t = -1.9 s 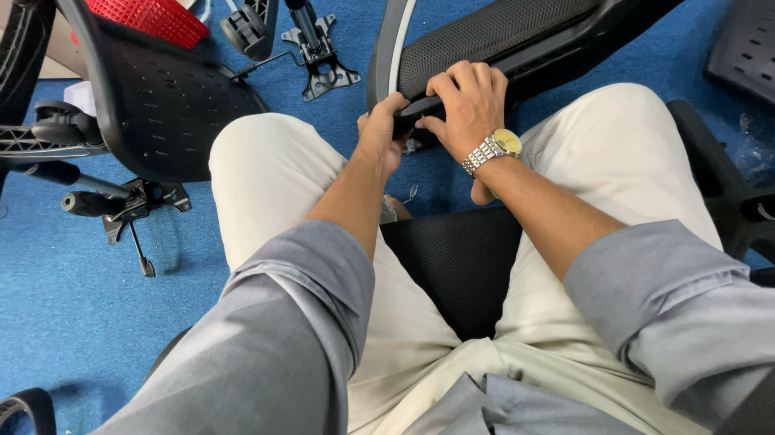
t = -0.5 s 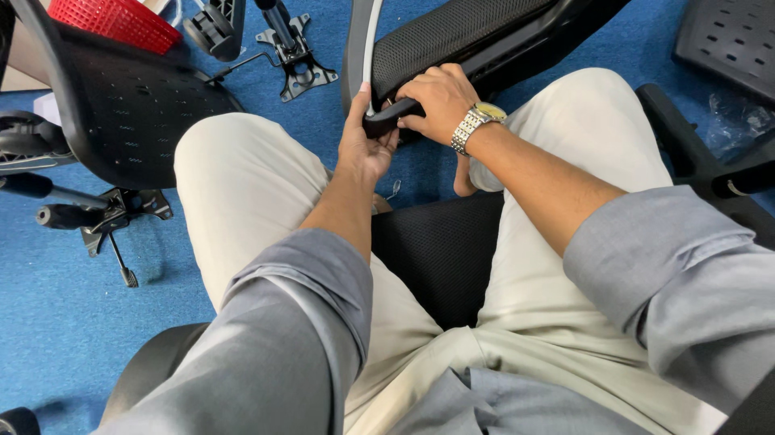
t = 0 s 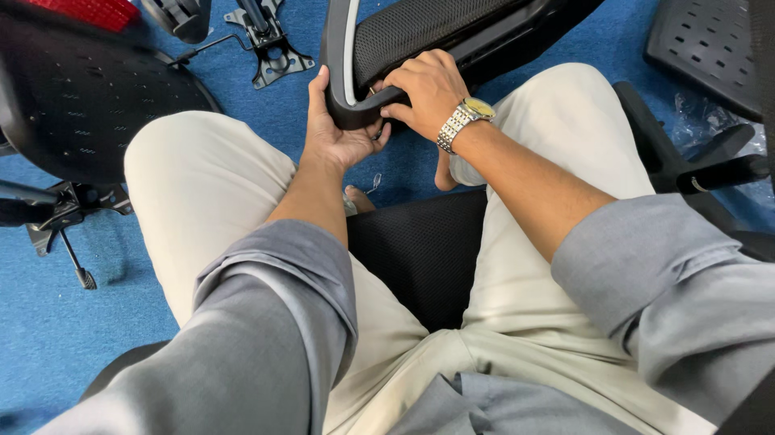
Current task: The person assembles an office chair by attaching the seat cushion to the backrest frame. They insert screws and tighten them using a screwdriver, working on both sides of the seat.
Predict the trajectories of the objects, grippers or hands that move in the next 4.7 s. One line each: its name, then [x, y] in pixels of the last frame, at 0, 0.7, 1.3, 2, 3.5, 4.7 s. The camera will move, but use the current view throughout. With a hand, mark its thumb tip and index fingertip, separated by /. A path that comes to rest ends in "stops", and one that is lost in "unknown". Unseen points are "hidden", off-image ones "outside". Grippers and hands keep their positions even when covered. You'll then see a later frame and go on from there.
black and grey loop armrest: [341, 36] [340, 30] [341, 27] [340, 39] [339, 17] outside
left hand: [320, 67]/[367, 82] [316, 66]/[359, 85] [317, 63]/[358, 81] [315, 62]/[355, 76] [368, 79]/[320, 13] [369, 127]/[340, 19]
right hand: [384, 110]/[386, 89] [381, 110]/[384, 87] [382, 105]/[379, 89] [381, 104]/[389, 52] [384, 105]/[381, 48] [380, 107]/[367, 20]

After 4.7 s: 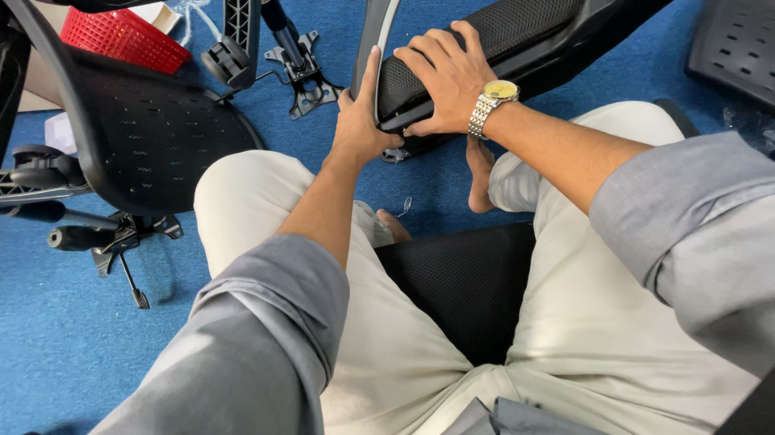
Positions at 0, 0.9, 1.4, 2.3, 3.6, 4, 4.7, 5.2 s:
black mesh seat cushion: [515, 54] [508, 59] [510, 59] [497, 67] [515, 72] [510, 68] [511, 65] [512, 55]
black and grey loop armrest: [379, 30] [372, 39] [375, 6] outside outside stops
black-handled screwdriver: hidden hidden hidden outside [447, 183] stops
left hand: [401, 149]/[374, 48] [404, 142]/[386, 52] [396, 143]/[377, 54] [383, 131]/[361, 83] [396, 150]/[374, 62] [399, 145]/[353, 60] [401, 138]/[335, 71] [398, 129]/[360, 102]
right hand: [412, 130]/[401, 48] [409, 129]/[397, 51] [440, 126]/[439, 62] outside [457, 198]/[463, 184] [455, 196]/[457, 197] [455, 196]/[456, 201] [443, 199]/[460, 188]

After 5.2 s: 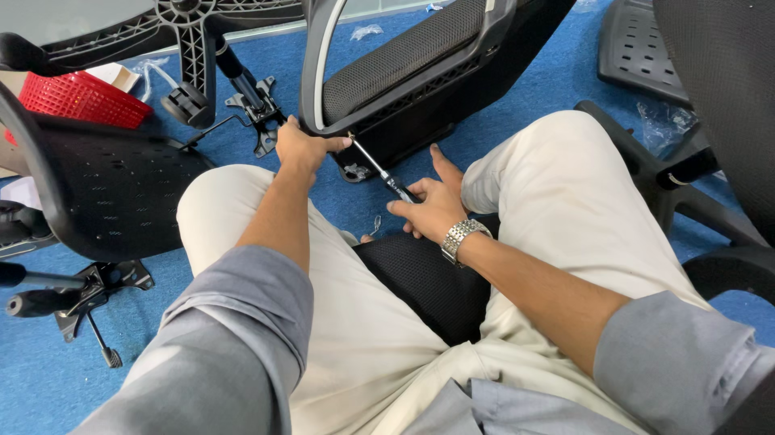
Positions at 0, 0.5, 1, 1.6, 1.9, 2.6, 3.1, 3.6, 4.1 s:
black mesh seat cushion: [438, 73] [439, 68] [437, 63] [457, 61] [465, 60] [449, 64] [444, 59] stops
black and grey loop armrest: [321, 30] [322, 35] [322, 27] [360, 22] [380, 5] [350, 8] [344, 8] stops
black-handled screwdriver: [394, 184] [396, 168] [405, 142] [448, 129] [464, 132] [449, 126] [446, 126] [444, 133] [443, 133]
brass screw: [351, 135] [353, 121] [357, 93] [402, 70] [421, 71] [402, 72] [394, 81] stops
left hand: [346, 144]/[310, 124] [350, 120]/[338, 114] [340, 69]/[335, 85] [381, 41]/[366, 58] [398, 29]/[387, 50] [368, 34]/[366, 61] [361, 43]/[351, 74] [364, 45]/[345, 75] [372, 49]/[340, 78]
right hand: [392, 202]/[409, 192] [389, 173]/[407, 181] [411, 162]/[423, 156] [453, 145]/[463, 146] [469, 150]/[477, 153] [456, 148]/[463, 149] [458, 149]/[466, 144] [452, 150]/[462, 145] [452, 156]/[463, 154]

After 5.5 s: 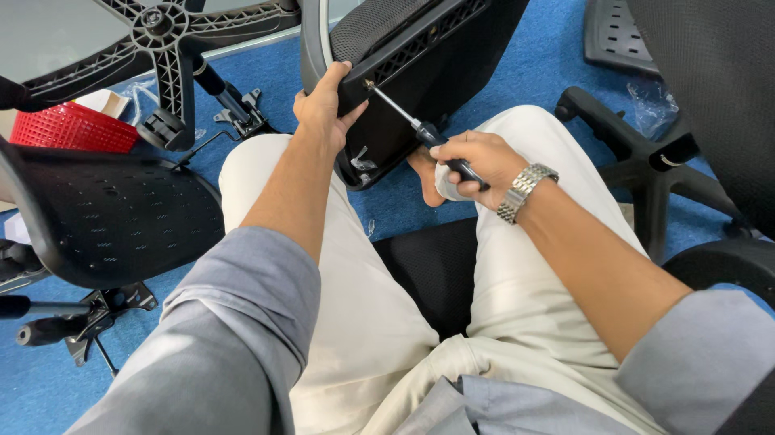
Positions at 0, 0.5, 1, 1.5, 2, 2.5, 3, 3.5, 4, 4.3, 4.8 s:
black and grey loop armrest: [316, 24] [320, 16] [319, 10] [318, 14] [319, 18] [319, 19] [317, 17] [317, 12] stops
right hand: [437, 145]/[444, 151] [436, 143]/[443, 157] [428, 141]/[438, 165] [436, 131]/[440, 152] [433, 137]/[433, 164] [422, 156]/[442, 161] [423, 154]/[428, 174] [424, 147]/[424, 174] [427, 146]/[431, 175] [424, 156]/[443, 160] [430, 162]/[448, 160]

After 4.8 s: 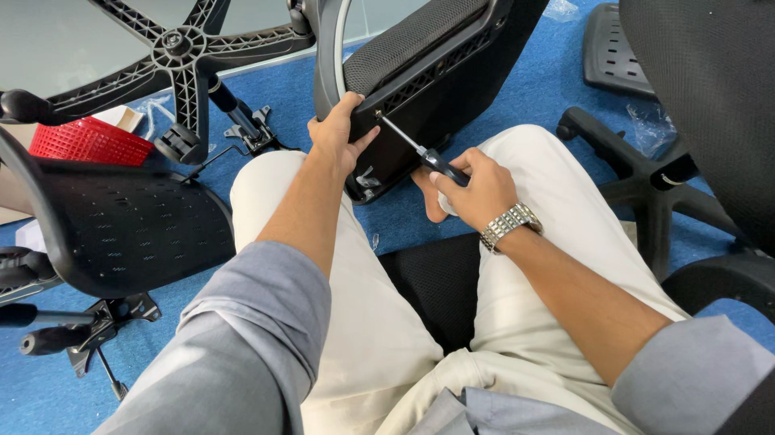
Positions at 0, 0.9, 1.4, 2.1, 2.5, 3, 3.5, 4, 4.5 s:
right hand: [436, 179]/[453, 177] [436, 167]/[451, 177] [434, 170]/[451, 174] [436, 163]/[434, 184] [437, 177]/[449, 175] [433, 180]/[443, 181] [428, 180]/[448, 181] [429, 184]/[448, 182] [432, 179]/[450, 176]

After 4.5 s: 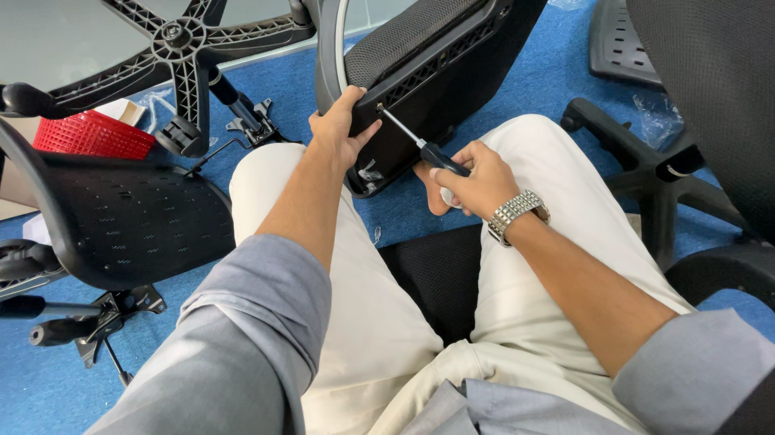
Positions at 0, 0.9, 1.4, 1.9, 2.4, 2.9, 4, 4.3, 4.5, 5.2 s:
black and grey loop armrest: [332, 29] [332, 29] [330, 26] [331, 25] [331, 26] [333, 22] [331, 13] [332, 18] [325, 17] [323, 21]
black-handled screwdriver: [427, 149] [424, 153] [421, 152] [424, 152] [424, 150] [427, 150] [424, 147] [417, 155] [415, 154] [408, 161]
left hand: [363, 91]/[325, 111] [364, 92]/[326, 110] [363, 90]/[323, 111] [363, 90]/[324, 111] [364, 89]/[326, 109] [365, 90]/[331, 108] [362, 81]/[339, 105] [358, 87]/[349, 105] stops
right hand: [436, 173]/[454, 170] [427, 167]/[436, 181] [432, 154]/[426, 177] [431, 165]/[437, 189] [436, 167]/[442, 188] [434, 167]/[447, 173] [434, 166]/[444, 175] [423, 166]/[426, 189] [426, 159]/[432, 175] [406, 180]/[424, 187]

